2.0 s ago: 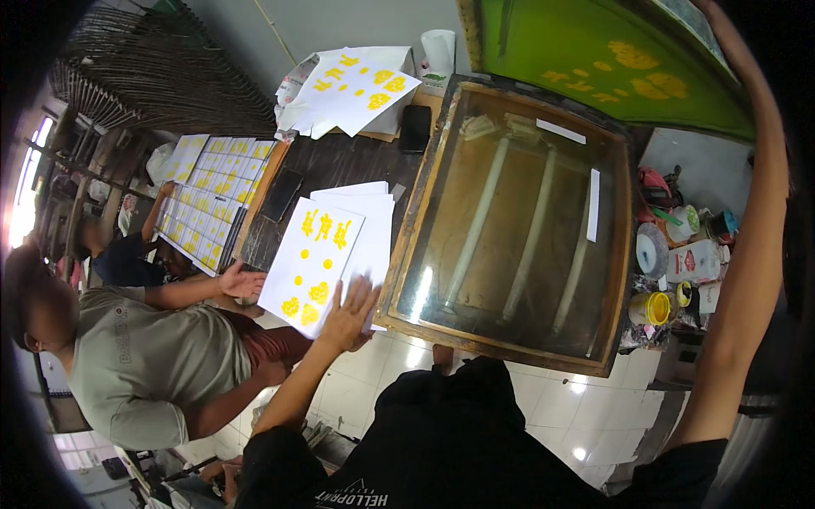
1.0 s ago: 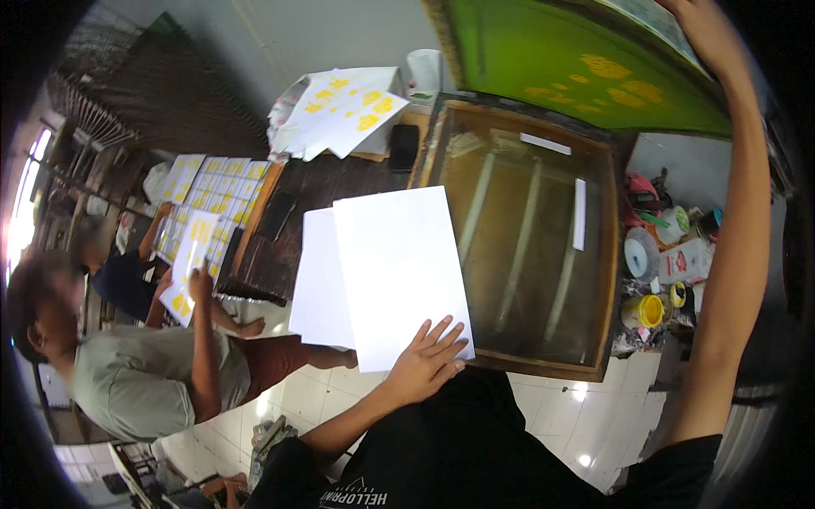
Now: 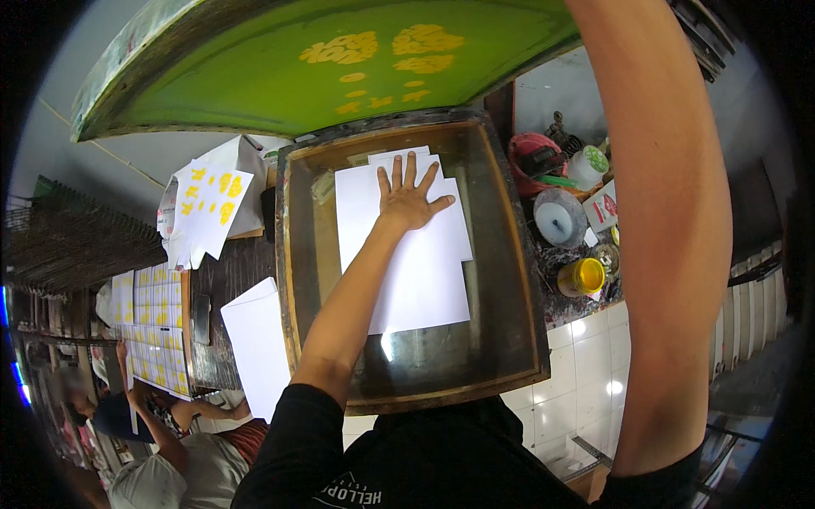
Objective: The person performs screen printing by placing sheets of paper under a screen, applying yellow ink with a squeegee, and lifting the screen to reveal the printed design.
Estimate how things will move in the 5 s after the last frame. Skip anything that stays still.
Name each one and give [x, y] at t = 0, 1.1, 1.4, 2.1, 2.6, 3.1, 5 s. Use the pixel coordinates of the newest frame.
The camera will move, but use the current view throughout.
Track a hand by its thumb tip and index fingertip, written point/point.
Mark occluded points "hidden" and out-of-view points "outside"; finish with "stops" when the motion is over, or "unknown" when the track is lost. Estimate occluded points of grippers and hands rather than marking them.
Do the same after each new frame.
green mesh printing screen in metal frame: [344, 66] [400, 246] [402, 242] [399, 244] [395, 245] [389, 255] [342, 104]
wooden squeegee: hidden [410, 328] [401, 246] [384, 122] [396, 187] [408, 346] hidden
white paper sheet: [402, 246] hidden hidden hidden hidden hidden [141, 430]
white paper sheet: [259, 354] [259, 354] [259, 354] [259, 354] [259, 354] [259, 354] [304, 362]
left hand: [453, 199]/[433, 164] [382, 382]/[399, 372] [379, 390]/[397, 391] [380, 397]/[395, 395] [379, 389]/[395, 390] [366, 390]/[385, 380] [346, 414]/[341, 390]
right hand: outside [417, 341]/[420, 316] [407, 259]/[407, 237] [382, 131]/[385, 113] [395, 196]/[402, 176] [420, 347]/[422, 336] outside

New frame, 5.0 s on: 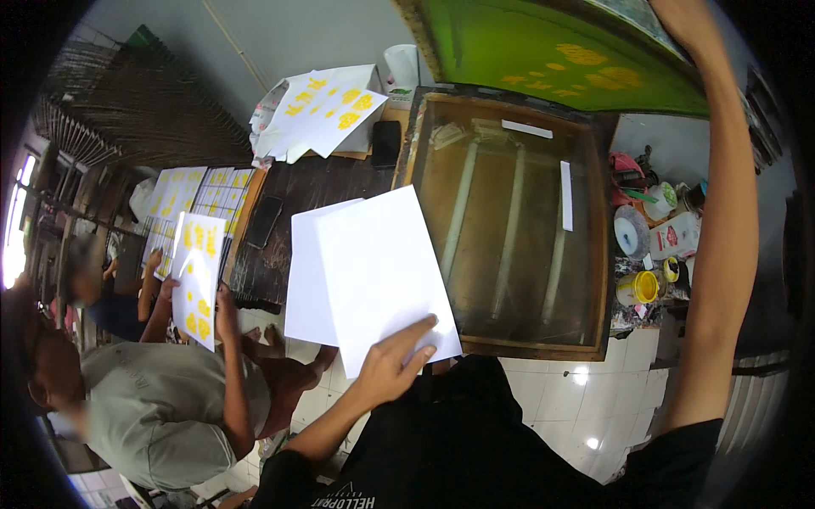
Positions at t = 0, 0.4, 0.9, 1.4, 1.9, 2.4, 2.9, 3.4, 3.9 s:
green mesh printing screen in metal frame: [560, 57] [558, 49] [564, 37] [572, 107] [515, 198] [510, 204] stops
wooden squeegee: hidden hidden hidden [598, 25] [507, 269] [518, 186] [516, 110] [521, 125] [514, 118]
white paper sheet: [386, 280] [442, 250] [501, 210] [555, 205] hidden hidden hidden hidden hidden
left hand: [425, 339]/[425, 314] [496, 218]/[486, 184] [555, 176]/[543, 148] [525, 153]/[525, 136] [460, 316]/[469, 315] [451, 331]/[468, 338] [447, 337]/[466, 340] [452, 330]/[466, 348] [450, 330]/[465, 347]
right hand: outside outside outside [623, 43]/[621, 22] [505, 287]/[518, 257] [518, 200]/[527, 180] [517, 121]/[523, 104] [524, 135]/[517, 118] [515, 123]/[506, 109]

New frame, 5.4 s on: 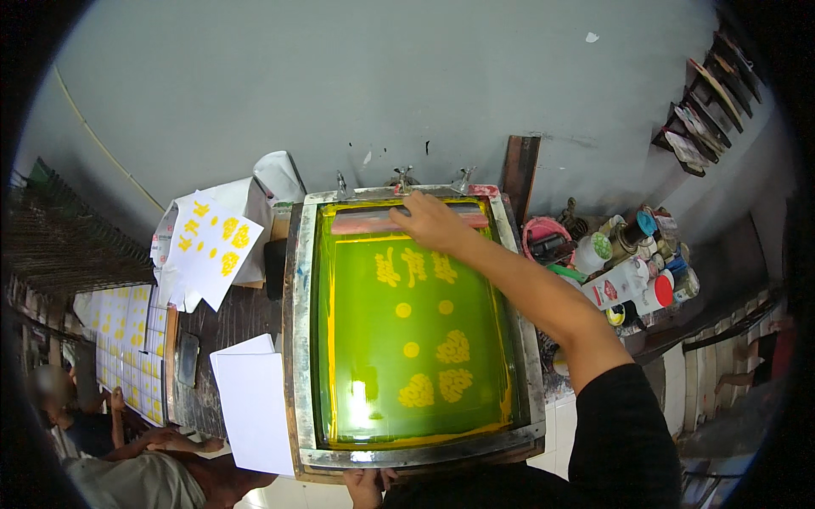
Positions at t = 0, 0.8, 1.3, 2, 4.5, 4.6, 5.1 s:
green mesh printing screen in metal frame: [414, 321] [413, 322] [414, 326] [408, 328] [399, 187] [413, 183] [409, 178]
wooden squeegee: [410, 220] [402, 209] [387, 199] [385, 330] hidden hidden hidden
white paper sheet: [252, 411] [252, 411] [252, 411] [252, 411] [301, 428] [320, 423] [385, 354]
left hand: [373, 460]/[389, 474] [376, 458]/[391, 469] [371, 455]/[387, 468] [375, 452]/[393, 464] [363, 482]/[366, 466] [382, 476]/[383, 459] [431, 320]/[418, 283]
right hand: [407, 228]/[398, 218] [406, 212]/[398, 196] [390, 208]/[384, 190] [396, 338]/[384, 325] outside outside outside

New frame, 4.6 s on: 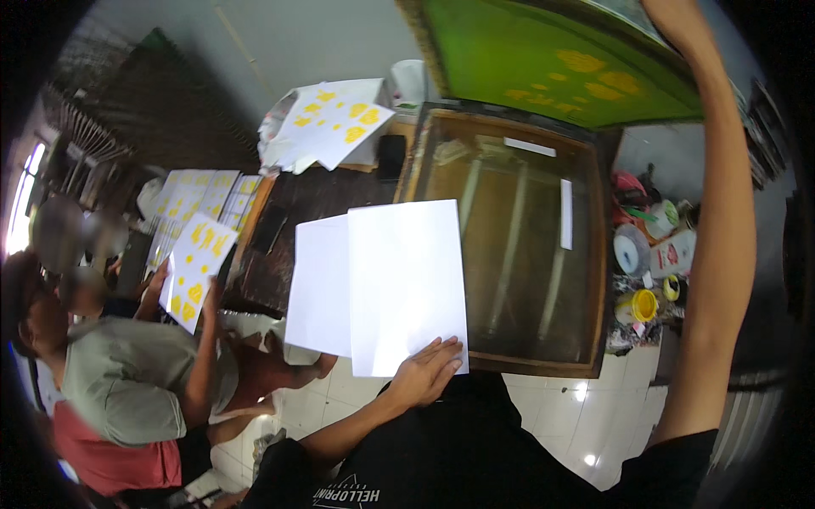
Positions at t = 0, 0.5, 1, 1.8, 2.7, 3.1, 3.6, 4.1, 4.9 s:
green mesh printing screen in metal frame: [560, 64] [560, 58] [563, 48] [516, 216] [509, 222] [507, 219] [510, 219] [533, 200] hidden
wooden squeegee: hidden hidden hidden [515, 270] [524, 156] [526, 120] [524, 179] [532, 276] hidden
white paper sheet: [407, 288] [481, 246] [508, 223] hidden hidden hidden hidden hidden [383, 264]
left hand: [453, 355]/[457, 339] [527, 222]/[520, 191] [557, 195]/[547, 167] [455, 328]/[465, 329] [440, 347]/[459, 346] [440, 350]/[455, 347] [441, 343]/[457, 344] [444, 324]/[465, 328] [307, 287]/[308, 290]
right hand: outside outside outside [514, 288]/[531, 258] [521, 168]/[529, 146] [524, 126]/[529, 111] [524, 184]/[531, 169] [543, 284]/[556, 268] unknown

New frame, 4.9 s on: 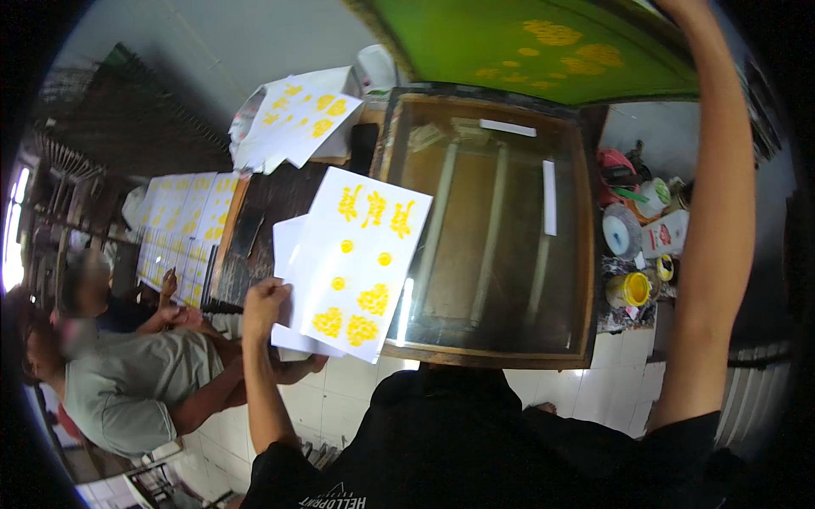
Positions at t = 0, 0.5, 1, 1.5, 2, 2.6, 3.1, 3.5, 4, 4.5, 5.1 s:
green mesh printing screen in metal frame: hidden hidden [532, 50] [527, 36] [524, 25] [514, 198] [494, 203] [489, 206] [489, 206] [488, 204] [500, 201]
wooden squeegee: hidden hidden hidden hidden hidden [553, 137] [486, 283] [501, 183] [499, 109] [502, 121] [502, 292]
white paper sheet: [358, 262] [165, 268] [165, 268] [165, 268] [165, 268] [165, 268] [165, 268] [165, 268] [165, 268] [165, 268] hidden
white paper sheet: [289, 255] [340, 274] [374, 292] [444, 243] [481, 212] hidden hidden hidden hidden hidden hidden
left hand: [286, 289]/[288, 292] [339, 356]/[341, 331] [426, 373]/[434, 356] [501, 219]/[491, 181] [542, 183]/[528, 149] [446, 287]/[459, 296] [434, 330]/[448, 327] [425, 340]/[442, 352] [425, 350]/[442, 352] [427, 343]/[443, 346] [427, 331]/[447, 326]

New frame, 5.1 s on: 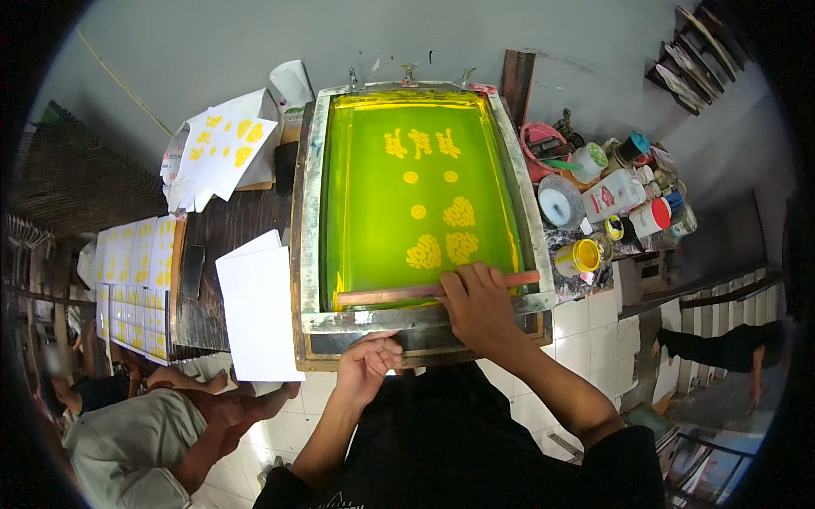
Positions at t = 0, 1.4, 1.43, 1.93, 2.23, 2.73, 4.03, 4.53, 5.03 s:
green mesh printing screen in metal frame: [423, 197] hidden hidden [431, 32] [427, 26] [413, 16] [420, 201] [416, 202] [413, 202]
wooden squeegee: [438, 289] hidden hidden hidden hidden hidden [428, 272] [416, 131] [416, 91]
white paper sheet: [260, 313] [282, 282] [283, 282] [306, 318] [335, 285] [413, 213] hidden hidden hidden
left hand: [375, 340]/[393, 331] [297, 376]/[292, 349] [301, 378]/[300, 353] [365, 367]/[358, 341] [372, 244]/[354, 210] [466, 171]/[450, 142] [378, 339]/[393, 334] [375, 355]/[395, 359] [377, 358]/[389, 349]

